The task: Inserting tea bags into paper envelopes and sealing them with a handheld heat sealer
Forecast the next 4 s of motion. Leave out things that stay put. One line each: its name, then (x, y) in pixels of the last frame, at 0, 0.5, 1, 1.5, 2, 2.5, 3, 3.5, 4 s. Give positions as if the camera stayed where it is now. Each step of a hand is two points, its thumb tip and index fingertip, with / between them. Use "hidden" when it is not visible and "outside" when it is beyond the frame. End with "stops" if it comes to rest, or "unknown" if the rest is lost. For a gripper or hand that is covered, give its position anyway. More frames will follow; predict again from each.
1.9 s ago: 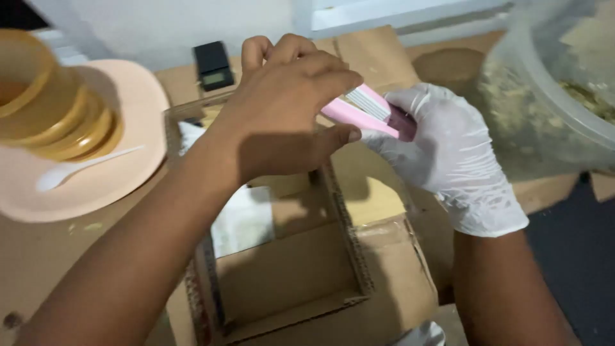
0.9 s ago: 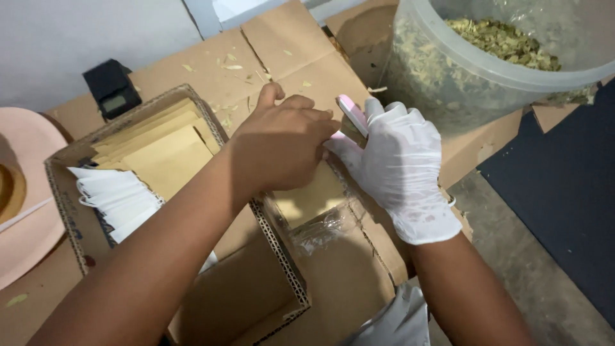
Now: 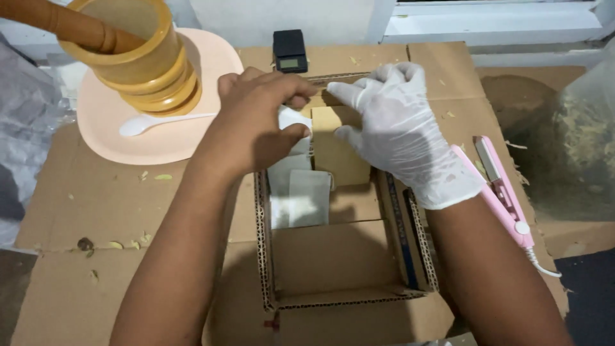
brown paper envelope: (340, 146) (348, 147) (362, 133) (343, 131) (347, 138) (343, 147) (346, 150) (343, 151) (337, 154)
left hand: (302, 135)/(316, 94) (305, 137)/(311, 127) (293, 138)/(302, 157) (305, 140)/(287, 150) (311, 126)/(321, 131) (319, 121)/(330, 129) (326, 131)/(319, 139) (328, 133)/(317, 128) (274, 143)/(287, 119)
right hand: (340, 135)/(333, 88) (351, 124)/(342, 120) (384, 110)/(379, 100) (366, 110)/(363, 106) (359, 121)/(365, 110) (348, 129)/(353, 122) (361, 134)/(365, 129) (355, 136)/(357, 131) (339, 145)/(339, 141)

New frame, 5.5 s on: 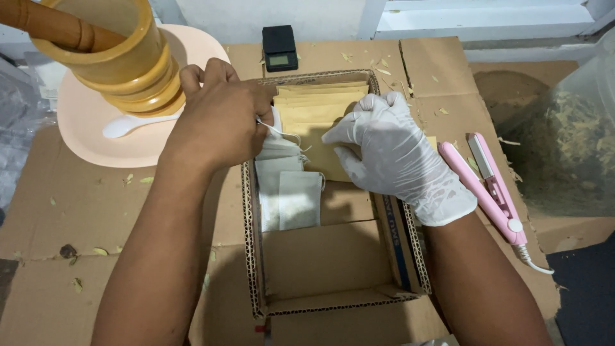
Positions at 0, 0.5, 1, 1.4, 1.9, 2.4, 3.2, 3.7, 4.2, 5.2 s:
white tea bag: hidden hidden (270, 108) (273, 117) (323, 123) (327, 118) (345, 172) (345, 170) (316, 177) hidden
white tea bag: (300, 200) (300, 200) (300, 200) (300, 200) (300, 200) (300, 200) (308, 214) (294, 205) (291, 200) (280, 200)
left hand: (252, 132)/(264, 129) (260, 138)/(273, 139) (268, 124)/(294, 95) (264, 108)/(282, 109) (302, 102)/(307, 79) (300, 136)/(303, 101) (303, 188)/(308, 197) (266, 180)/(303, 174) (261, 143)/(277, 100) (270, 143)/(272, 143)
right hand: (343, 147)/(328, 141) (338, 148)/(328, 138) (336, 145)/(325, 134) (336, 144)/(327, 134) (311, 144)/(342, 152) (343, 100)/(338, 82) (348, 150)/(329, 133) (348, 127)/(335, 117) (314, 203)/(312, 200) (298, 227)/(298, 207)

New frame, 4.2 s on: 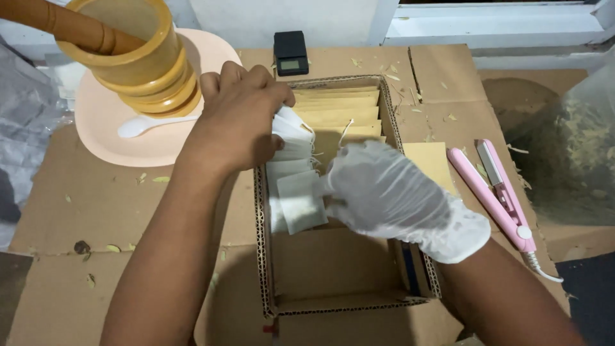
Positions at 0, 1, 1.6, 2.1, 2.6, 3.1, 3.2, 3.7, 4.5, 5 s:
brown paper envelope: (336, 147) (336, 147) (336, 147) (336, 147) (336, 147) (336, 147) (336, 147) (363, 152) (374, 152) (368, 155)
white tea bag: (327, 180) hidden hidden hidden hidden (347, 185) (348, 184) (352, 183) stops
stack of white tea bags: (292, 136) (292, 156) (301, 165) (301, 173) (297, 156) (308, 155) (305, 154) (291, 148) (271, 139) (271, 139)
left hand: (273, 146)/(290, 104) (283, 146)/(285, 146) (291, 166)/(305, 146) (296, 183)/(314, 156) (270, 152)/(285, 133) (295, 155)/(308, 128) (312, 167)/(323, 139) (331, 177)/(343, 157) (338, 178)/(345, 166) (340, 179)/(349, 161)
right hand: (324, 205)/(322, 203) (310, 229)/(309, 209) (309, 233)/(327, 204) (316, 229)/(325, 205) (315, 218)/(311, 191) (348, 168)/(343, 172) (360, 163)/(350, 156) (371, 158)/(369, 151) (381, 160)/(382, 158) (379, 163)/(375, 158)

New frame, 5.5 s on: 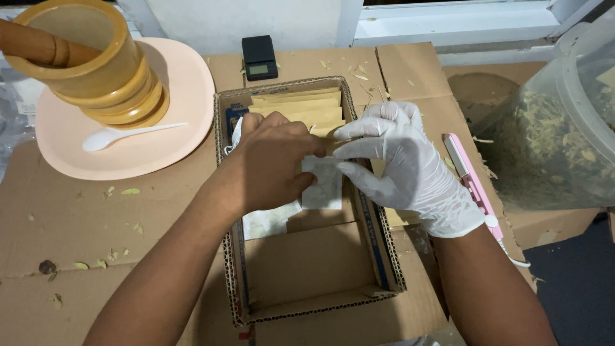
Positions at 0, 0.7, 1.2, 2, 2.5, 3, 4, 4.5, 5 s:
pink handheld heat sealer: (473, 186) (473, 186) (473, 186) (488, 168) (526, 156) (437, 116) (364, 112) (348, 123) (337, 138)
brown paper envelope: (329, 154) (337, 150) (337, 150) (337, 150) (337, 150) (337, 150) (331, 150) (320, 159) (320, 165)
white tea bag: (322, 184) (326, 181) (326, 181) (326, 181) (326, 181) (326, 181) (320, 183) (309, 158) (304, 169)
left hand: (308, 180)/(319, 159) (313, 180)/(319, 162) (395, 192)/(409, 151) (445, 192)/(444, 178) (450, 161)/(458, 149) (352, 147)/(358, 82) (289, 145)/(303, 156) (291, 141)/(283, 148) (298, 155)/(273, 145)
right hand: (340, 168)/(337, 161) (350, 162)/(346, 155) (425, 153)/(425, 148) (441, 194)/(460, 161) (472, 188)/(494, 139) (399, 135)/(403, 96) (356, 128)/(363, 90) (358, 139)/(359, 102) (356, 155)/(346, 119)

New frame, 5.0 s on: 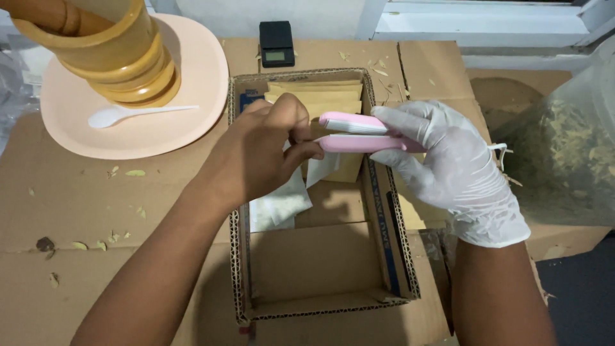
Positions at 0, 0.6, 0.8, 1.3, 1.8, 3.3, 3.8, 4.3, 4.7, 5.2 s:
pink handheld heat sealer: (373, 134) (376, 137) (377, 133) (370, 139) (369, 132) (342, 122) stops
white tea bag: (323, 164) (325, 159) (324, 155) (324, 155) (323, 144) (319, 146) stops
left hand: (319, 149)/(294, 137) (316, 147)/(289, 140) (311, 141)/(287, 138) (317, 146)/(284, 138) (314, 150)/(297, 106) (322, 145)/(307, 104) (320, 144)/(313, 117) (318, 142)/(313, 116) (319, 141)/(314, 118) (319, 139)/(316, 125)
right hand: (381, 154)/(373, 115) (395, 146)/(374, 115) (400, 146)/(384, 109) (391, 147)/(371, 117) (379, 145)/(377, 117) (348, 129)/(346, 106) (342, 138)/(347, 99) (341, 141)/(347, 102) (341, 142)/(346, 102) (345, 136)/(349, 103)

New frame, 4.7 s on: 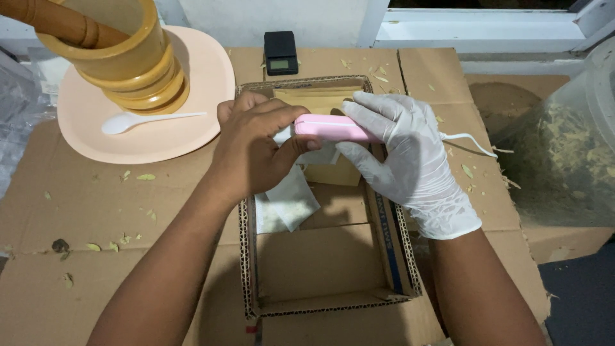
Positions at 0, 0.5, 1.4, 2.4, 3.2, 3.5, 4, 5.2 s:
left hand: (321, 144)/(316, 123) (321, 142)/(318, 128) (316, 139)/(310, 128) (310, 129)/(307, 116) (313, 132)/(304, 120) (314, 134)/(307, 121) stops
right hand: (342, 145)/(346, 106) (346, 139)/(349, 108) (351, 136)/(353, 107) (355, 128)/(375, 80) (339, 138)/(339, 105) (337, 138)/(338, 107) (338, 137)/(338, 110) (349, 136)/(339, 115)

